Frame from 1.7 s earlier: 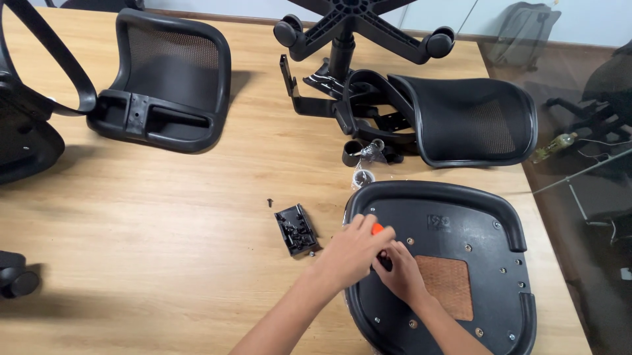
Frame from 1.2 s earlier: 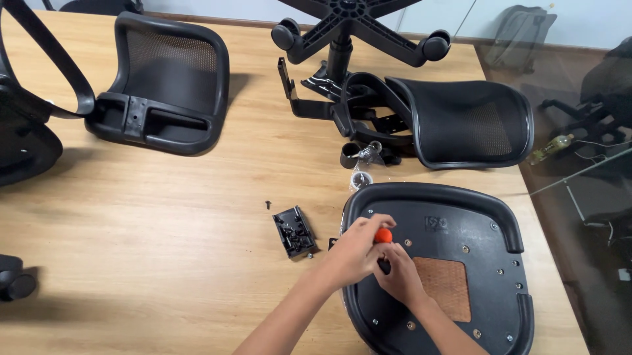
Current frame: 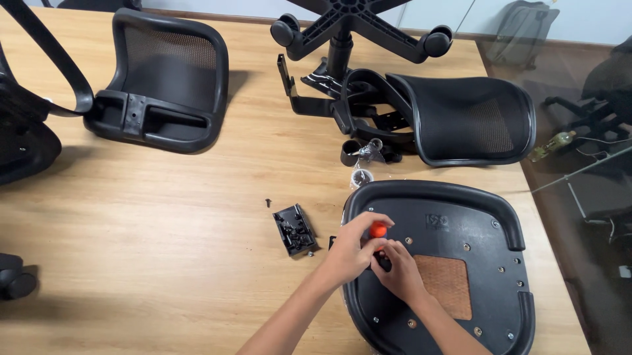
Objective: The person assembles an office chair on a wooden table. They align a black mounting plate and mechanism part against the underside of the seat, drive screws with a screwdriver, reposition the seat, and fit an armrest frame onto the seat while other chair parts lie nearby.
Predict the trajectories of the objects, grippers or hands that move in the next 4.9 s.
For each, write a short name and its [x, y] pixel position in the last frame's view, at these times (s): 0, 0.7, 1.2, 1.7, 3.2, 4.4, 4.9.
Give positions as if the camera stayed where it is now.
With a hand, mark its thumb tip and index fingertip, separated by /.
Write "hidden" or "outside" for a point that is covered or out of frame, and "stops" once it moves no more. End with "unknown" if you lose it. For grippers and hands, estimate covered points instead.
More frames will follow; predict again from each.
orange and blue screwdriver: [378, 233] [386, 236] [380, 241] [383, 239] [392, 246] [372, 229] [366, 223]
left hand: [384, 240]/[389, 224] [389, 245]/[394, 231] [397, 252]/[380, 227] [384, 250]/[393, 233] [395, 254]/[405, 234] [384, 248]/[380, 234] [389, 235]/[370, 226]

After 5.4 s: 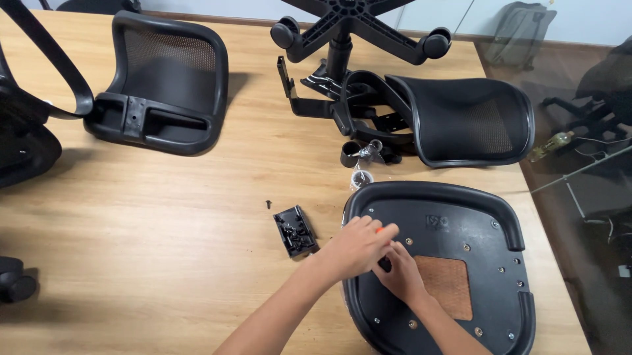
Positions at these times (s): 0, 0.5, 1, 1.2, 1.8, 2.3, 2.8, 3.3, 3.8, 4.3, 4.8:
orange and blue screwdriver: [380, 232] [395, 245] [367, 229] [321, 214] [242, 224] [249, 223] [253, 223] [257, 222] [256, 220] [294, 218] [314, 230]
small black screw: hidden hidden hidden hidden hidden hidden hidden hidden [296, 221] [312, 232] [329, 244]
left hand: [389, 250]/[389, 237] [400, 258]/[392, 238] [371, 230]/[358, 220] [319, 208]/[311, 205] [228, 221]/[224, 224] [241, 221]/[234, 220] [245, 221]/[239, 221] [249, 220]/[242, 218] [252, 219]/[244, 217] [288, 215]/[282, 210] [307, 225]/[302, 220]
right hand: [373, 263]/[380, 251] [375, 262]/[378, 248] [376, 259]/[378, 251] [363, 245]/[362, 237] [308, 227]/[303, 217] [302, 224]/[301, 218] [297, 230]/[297, 222] [297, 233]/[296, 223] [298, 222]/[300, 219] [354, 219]/[344, 213] [357, 256]/[358, 249]

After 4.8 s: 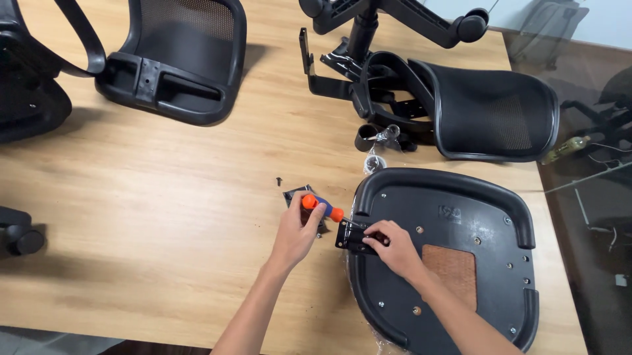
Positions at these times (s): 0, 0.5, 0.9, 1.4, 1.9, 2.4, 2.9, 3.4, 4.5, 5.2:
orange and blue screwdriver: [329, 210] [329, 221] [328, 223] [339, 230] [342, 231] [331, 226] [334, 228] [333, 228] [338, 231] [343, 233]
small black screw: [339, 227] [357, 241] [356, 244] stops
left hand: [322, 205]/[317, 200] [323, 215]/[317, 209] [324, 218]/[319, 214] [338, 225]/[331, 219] [342, 228]/[334, 219] [329, 222]/[322, 216] [330, 224]/[325, 218] [329, 224]/[324, 218] [337, 231]/[330, 220] [343, 233]/[336, 223]
right hand: [366, 241]/[368, 233] [362, 252]/[360, 241] [357, 251]/[359, 241] [361, 253]/[360, 244] stops

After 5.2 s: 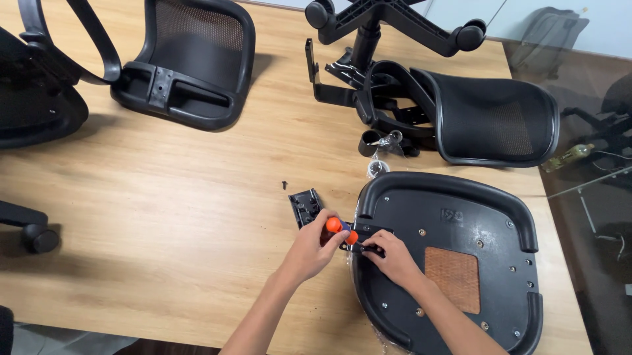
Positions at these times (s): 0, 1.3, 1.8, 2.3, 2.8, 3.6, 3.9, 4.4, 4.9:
orange and blue screwdriver: [346, 233] [346, 231] [352, 232] [368, 227] [381, 234] [372, 233] [367, 235] [370, 234] [367, 246]
left hand: [345, 232]/[338, 223] [344, 228]/[336, 219] [353, 232]/[344, 220] [380, 235]/[364, 221] [392, 242]/[385, 228] [386, 241]/[396, 220] [376, 232]/[381, 219] [359, 251]/[374, 242] [365, 256]/[381, 239]
right hand: [364, 255]/[364, 245] [364, 254]/[363, 246] [363, 254]/[363, 245] [365, 256]/[366, 247] [380, 261]/[381, 242] [381, 256]/[383, 239] stops

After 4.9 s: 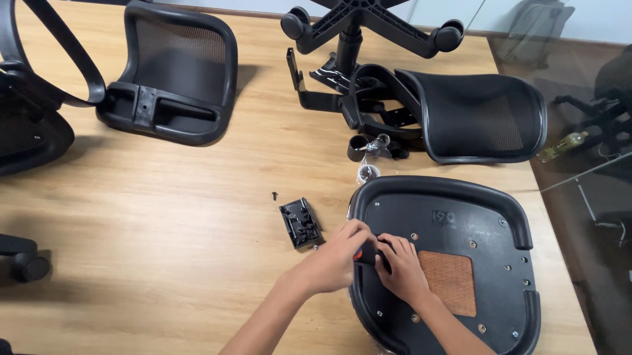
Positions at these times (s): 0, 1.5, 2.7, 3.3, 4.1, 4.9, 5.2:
orange and blue screwdriver: [357, 253] [353, 236] hidden [355, 253] hidden hidden [363, 249]
left hand: [356, 263]/[372, 246] [356, 244]/[367, 234] [370, 250]/[377, 234] [354, 248]/[349, 230] [347, 268]/[378, 234] [368, 258]/[379, 245] [365, 269]/[389, 248]

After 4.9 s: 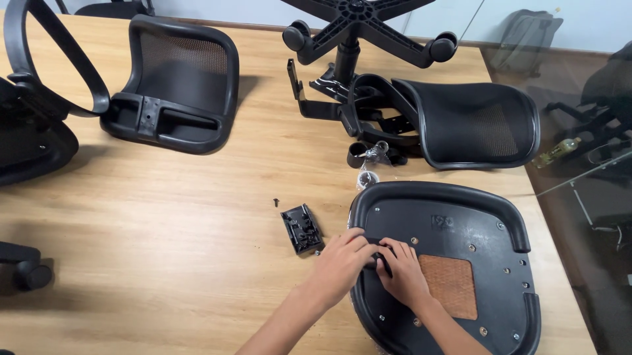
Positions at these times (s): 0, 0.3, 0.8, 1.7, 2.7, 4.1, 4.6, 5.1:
orange and blue screwdriver: hidden [362, 252] [349, 251] hidden [348, 258] [308, 254] [276, 259] [279, 256]
left hand: [367, 261]/[379, 248] [365, 272]/[388, 251] [334, 265]/[351, 240] [350, 260]/[367, 244] [328, 270]/[338, 249] [311, 261]/[314, 255] [286, 269]/[273, 264] [284, 257]/[270, 253]

